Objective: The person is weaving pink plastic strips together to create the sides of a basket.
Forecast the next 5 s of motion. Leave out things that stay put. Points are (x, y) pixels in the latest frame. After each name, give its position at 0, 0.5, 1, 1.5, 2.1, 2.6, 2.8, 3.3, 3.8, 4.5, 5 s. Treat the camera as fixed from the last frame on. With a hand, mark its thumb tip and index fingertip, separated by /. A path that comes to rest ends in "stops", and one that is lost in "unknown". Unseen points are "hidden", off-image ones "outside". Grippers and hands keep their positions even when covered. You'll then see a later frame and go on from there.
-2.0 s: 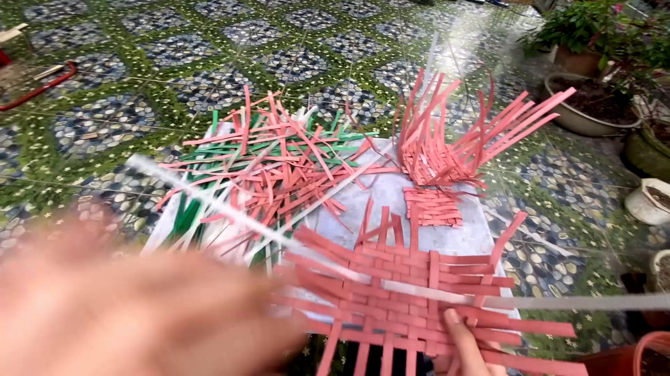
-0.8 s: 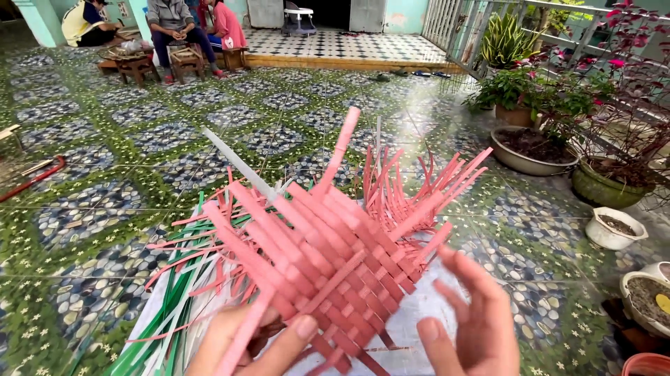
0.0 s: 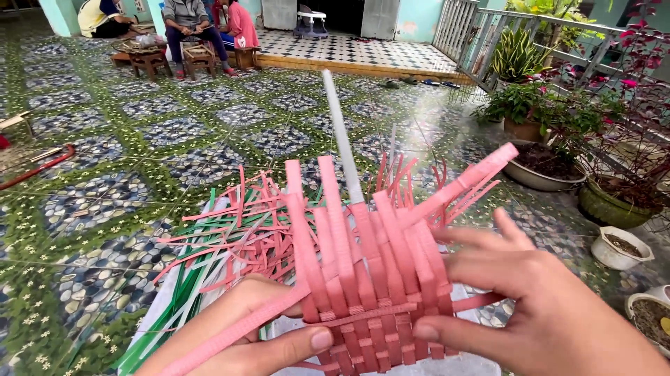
pink woven basket panel with a white strip: (372, 292) (394, 297) (407, 282) (395, 281) (402, 282) (401, 286) (401, 288) (405, 287) (401, 291) (394, 291) (387, 288)
left hand: (334, 337)/(359, 335) (286, 328)/(320, 285) (352, 304)/(351, 274) (369, 311)/(334, 288) (335, 290)/(313, 293) (346, 288)/(310, 317) (356, 291)/(320, 313) (334, 293)/(337, 287) (321, 303)/(320, 310) (385, 307)/(322, 308) (370, 296)/(322, 309)
right hand: (423, 329)/(414, 303) (432, 322)/(433, 347) (444, 317)/(415, 312) (428, 313)/(403, 329) (439, 312)/(428, 331) (441, 317)/(425, 329) (440, 320)/(416, 321) (443, 317)/(415, 318) (442, 323)/(416, 322) (433, 329)/(400, 318) (423, 330)/(410, 345)

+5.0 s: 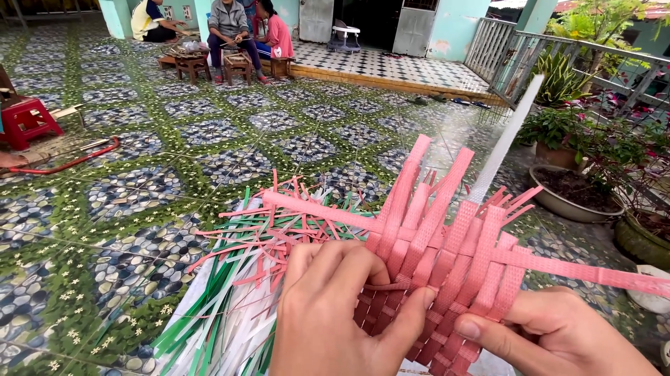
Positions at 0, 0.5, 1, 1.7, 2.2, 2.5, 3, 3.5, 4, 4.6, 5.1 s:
pink woven basket panel with a white strip: (434, 287) (431, 288) (435, 286) (445, 271) (441, 274) (438, 275) (436, 274) (433, 271) (429, 283) (422, 297) (421, 296)
left hand: (426, 290)/(381, 297) (420, 292)/(375, 297) (431, 293)/(377, 289) (445, 290)/(442, 290) (449, 288)/(444, 281) (433, 300)/(430, 292) (424, 296)/(418, 293) (439, 288)/(421, 296) (391, 288)/(361, 232) (389, 289)/(361, 279) (389, 294)/(352, 286)
right hand: (464, 332)/(448, 346) (454, 333)/(435, 332) (460, 338)/(431, 312) (468, 312)/(456, 330) (468, 337)/(455, 318) (455, 335)/(450, 322) (455, 332)/(451, 331) (461, 319)/(446, 307) (467, 327)/(434, 291) (467, 343)/(442, 311) (461, 347)/(428, 308)

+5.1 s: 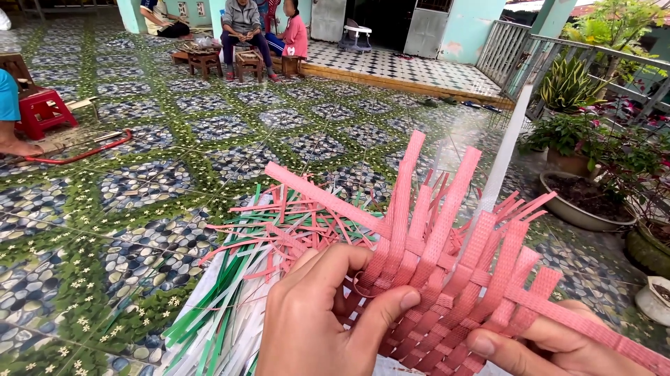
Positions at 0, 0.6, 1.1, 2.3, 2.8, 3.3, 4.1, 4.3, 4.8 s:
pink woven basket panel with a white strip: (440, 296) (437, 293) (433, 300) (440, 308) (437, 314) (436, 316) (442, 310) (448, 296) (439, 294)
left hand: (411, 291)/(374, 282) (409, 295)/(375, 278) (428, 306)/(373, 265) (390, 311)/(401, 289) (393, 327)/(390, 311) (378, 312)/(372, 311) (392, 310)/(382, 275) (423, 304)/(415, 304) (431, 301)/(426, 313)
right hand: (477, 347)/(444, 308) (474, 347)/(437, 309) (472, 348)/(451, 322) (489, 348)/(463, 341) (486, 343)/(478, 361) (489, 349)/(476, 358) (496, 339)/(492, 358) (487, 327)/(449, 328) (467, 333)/(462, 352)

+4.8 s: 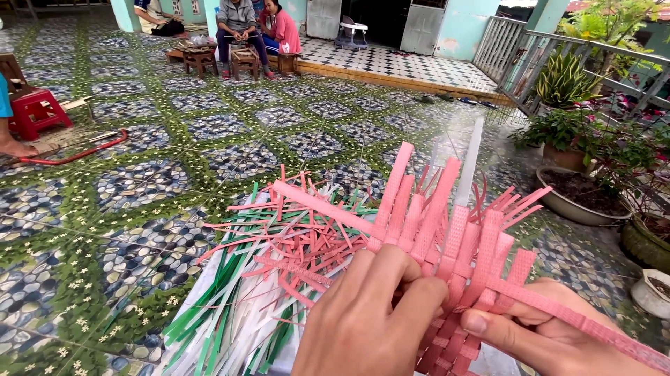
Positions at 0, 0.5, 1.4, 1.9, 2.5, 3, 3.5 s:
pink woven basket panel with a white strip: (434, 287) (435, 288) (434, 285) (436, 287) (431, 305) (423, 311) (421, 303)
left hand: (426, 294)/(421, 305) (424, 289)/(431, 301) (441, 320)/(439, 292) (431, 288)/(433, 300) (363, 302)/(372, 273) (363, 302)/(360, 310) (360, 283)/(357, 290)
right hand: (462, 325)/(458, 344) (465, 325)/(433, 327) (462, 324)/(462, 351) (466, 327)/(442, 337) (486, 335)/(471, 353) (481, 340)/(464, 346) (471, 334)/(440, 326)

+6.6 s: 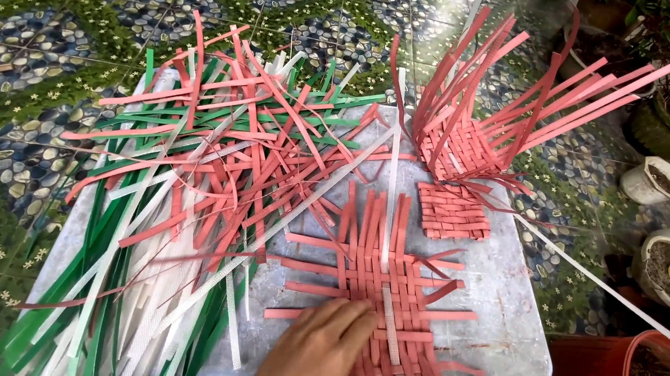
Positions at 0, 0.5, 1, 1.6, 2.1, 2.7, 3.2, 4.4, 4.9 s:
pink woven basket panel with a white strip: (384, 308) (380, 300) (384, 290) (383, 292) (383, 293) (381, 300) stops
left hand: (373, 360)/(375, 317) (350, 333)/(358, 313) (354, 307)/(357, 314) (352, 310)/(361, 312) (354, 311)/(365, 311) (371, 322)/(381, 306) (368, 329)/(384, 301) (374, 342)/(369, 318) (384, 329)/(365, 319)

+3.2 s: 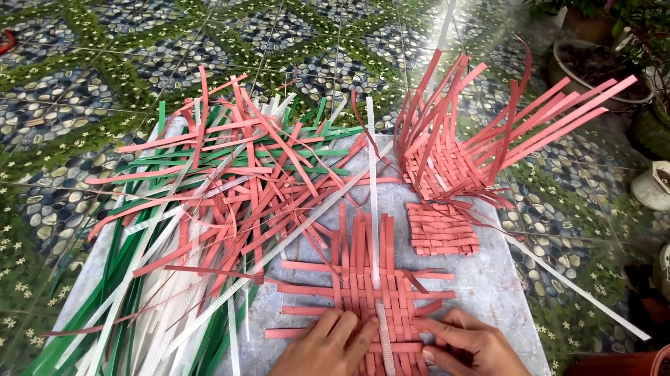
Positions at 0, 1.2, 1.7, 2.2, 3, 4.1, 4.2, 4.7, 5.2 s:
pink woven basket panel with a white strip: (377, 319) (378, 320) (379, 317) (377, 317) (378, 320) (380, 319) (380, 319) (387, 326) (411, 367)
left hand: (360, 345)/(373, 317) (367, 358)/(362, 335) (378, 346)/(360, 337) (375, 344)/(359, 340) (376, 345)/(360, 339) (325, 350)/(346, 316) (326, 345)/(347, 318) (341, 358)/(351, 325) outside
right hand: (428, 352)/(415, 322) (419, 351)/(414, 334) (422, 346)/(416, 332) (421, 345)/(416, 332) (420, 342)/(428, 332) (439, 338)/(425, 317) (438, 338)/(424, 317) (438, 342)/(430, 329) (482, 372)/(469, 362)

